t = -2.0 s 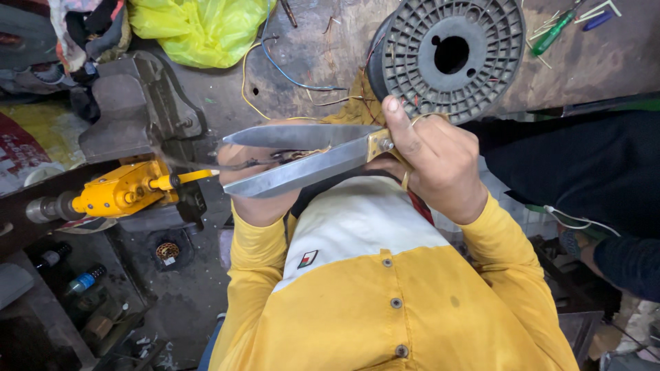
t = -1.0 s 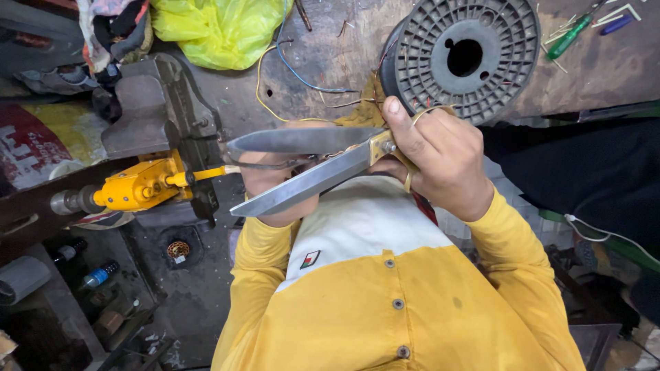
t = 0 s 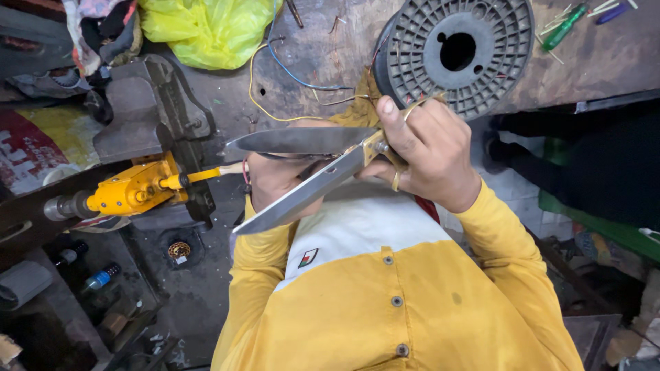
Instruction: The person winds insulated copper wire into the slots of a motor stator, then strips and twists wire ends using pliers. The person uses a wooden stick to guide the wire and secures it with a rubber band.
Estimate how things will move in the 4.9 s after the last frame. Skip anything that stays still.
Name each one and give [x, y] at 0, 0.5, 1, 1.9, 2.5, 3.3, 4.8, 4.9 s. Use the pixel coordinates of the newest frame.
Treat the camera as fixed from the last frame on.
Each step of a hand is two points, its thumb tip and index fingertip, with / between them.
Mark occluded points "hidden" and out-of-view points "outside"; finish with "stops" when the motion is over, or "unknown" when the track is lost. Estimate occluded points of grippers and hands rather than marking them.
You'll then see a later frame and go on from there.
large brass-handled scissors: [357, 151] [356, 138] [391, 51] [478, 49] [547, 34] hidden hidden hidden
dark wire with pink lead: [294, 158] [254, 156] [351, 94] [380, 109] [419, 95] [399, 126] [355, 138] [359, 134]
left hand: [333, 156]/[338, 141] [336, 146]/[337, 129] [351, 116]/[348, 111] unknown
right hand: [357, 170]/[380, 99] [356, 167]/[378, 92] [360, 97]/[381, 30] [437, 77]/[470, 36] [493, 79]/[528, 36] [496, 68]/[502, 52] [372, 158]/[376, 138] [372, 149]/[377, 137]

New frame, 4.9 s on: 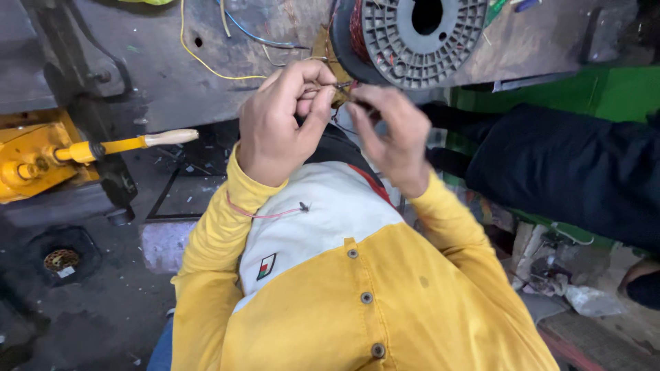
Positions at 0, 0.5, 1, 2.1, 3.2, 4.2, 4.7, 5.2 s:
dark wire with pink lead: [340, 87] [323, 89] [316, 91] [313, 98] [331, 99] [366, 86] [361, 88] [356, 85]
left hand: [329, 91]/[323, 78] [318, 87]/[311, 76] [305, 95]/[300, 87] [306, 102]/[302, 85] [324, 109]/[327, 73] [359, 92]/[354, 82] [354, 101]/[351, 75] [350, 96]/[340, 81]
right hand: [351, 108]/[359, 93] [345, 107]/[338, 90] [337, 84]/[339, 91] [316, 101]/[323, 93] [348, 105]/[353, 103] [367, 100]/[378, 71] [374, 86]/[371, 85] [368, 83]/[370, 80]

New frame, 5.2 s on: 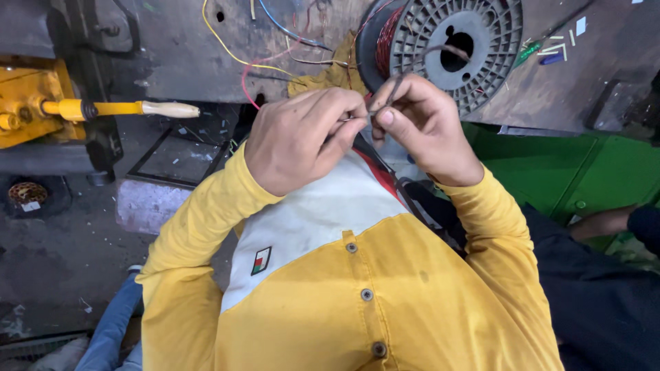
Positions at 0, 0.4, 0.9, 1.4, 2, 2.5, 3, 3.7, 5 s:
dark wire with pink lead: [368, 114] [376, 118] [359, 109] [364, 115] [367, 124] [332, 137] [384, 259] [461, 214] [475, 197]
metal drawer: hidden hidden hidden hidden hidden hidden hidden [513, 161] [532, 147]
left hand: [360, 125]/[354, 110] [372, 133]/[362, 116] [343, 120]/[337, 97] [375, 129]/[366, 96] [366, 134]/[368, 115] [360, 154]/[356, 130] [391, 272]/[400, 248] [462, 228]/[468, 216] [477, 201]/[481, 197]
right hand: [381, 114]/[383, 110] [382, 125]/[392, 119] [378, 116]/[403, 96] [364, 129]/[377, 118] [373, 146]/[379, 123] [509, 156]/[510, 155] unknown

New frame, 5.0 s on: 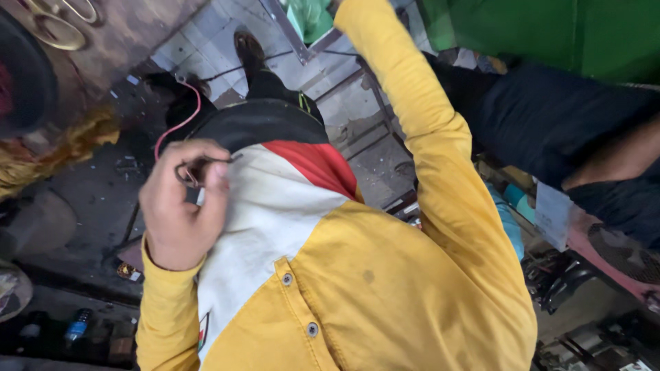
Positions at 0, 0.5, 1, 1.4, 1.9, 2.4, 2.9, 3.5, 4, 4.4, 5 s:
dark wire with pink lead: [201, 165] [181, 183] [131, 159] [116, 163] outside outside outside outside outside outside outside
grey cutting pliers: hidden hidden hidden [313, 106] [168, 181] [35, 245] outside outside outside outside outside
left hand: [219, 161]/[216, 153] [192, 161]/[190, 157] [157, 161]/[152, 157] [128, 181]/[105, 137] [5, 257]/outside outside outside outside outside outside outside

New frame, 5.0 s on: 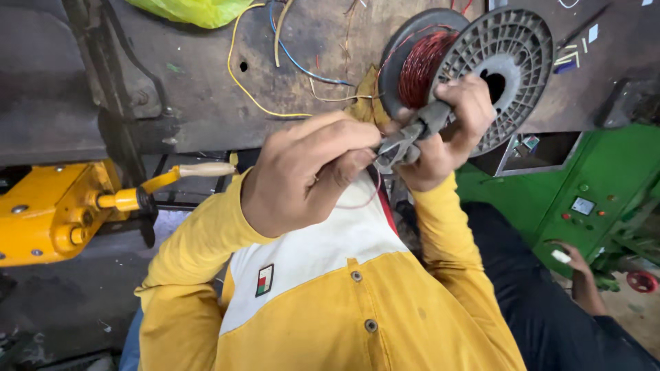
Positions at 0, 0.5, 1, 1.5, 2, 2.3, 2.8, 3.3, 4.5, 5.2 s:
dark wire with pink lead: [371, 160] [354, 160] [365, 183] [362, 161] [367, 152] [379, 182] [365, 181] [356, 195] [357, 175] [359, 177]
grey cutting pliers: [407, 139] [380, 183] [405, 178] [385, 196] [384, 185] [410, 180] [399, 220] [388, 223] [387, 207] [384, 195]
left hand: [362, 156]/[370, 136] [336, 158]/[354, 159] [355, 185]/[360, 172] [339, 157]/[362, 170] [358, 166]/[370, 157] [367, 190]/[367, 176] [339, 169]/[359, 187] [331, 178]/[355, 193] [337, 172]/[352, 169] [336, 163]/[353, 161]
right hand: [382, 122]/[407, 115] [366, 217]/[355, 201] [370, 181]/[402, 171] [379, 232]/[367, 225] [374, 199]/[381, 193] [403, 172]/[420, 169] [403, 251]/[392, 244] [390, 252]/[384, 245] [386, 240]/[381, 235] [373, 223]/[365, 218]

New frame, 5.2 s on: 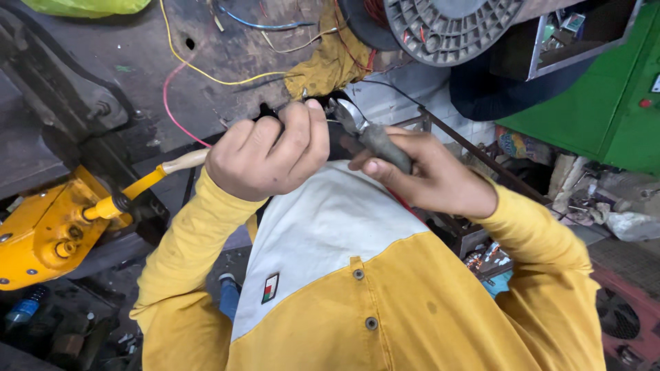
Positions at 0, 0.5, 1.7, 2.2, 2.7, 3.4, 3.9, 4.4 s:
dark wire with pink lead: [326, 121] [330, 122] [303, 77] [308, 103] [314, 126] [286, 109] [318, 76] hidden
grey cutting pliers: [369, 134] [360, 127] [369, 86] [339, 110] [339, 117] [338, 124] [349, 96] [328, 48]
left hand: [296, 112]/[311, 104] [317, 127]/[318, 115] [298, 94]/[287, 72] [343, 129]/[340, 117] [311, 132]/[312, 116] [293, 112]/[273, 88] [308, 85]/[306, 74] [295, 23]/[293, 9]
right hand: [364, 169]/[357, 166] [350, 149]/[364, 131] [338, 120]/[338, 115] [364, 112]/[385, 99] unknown

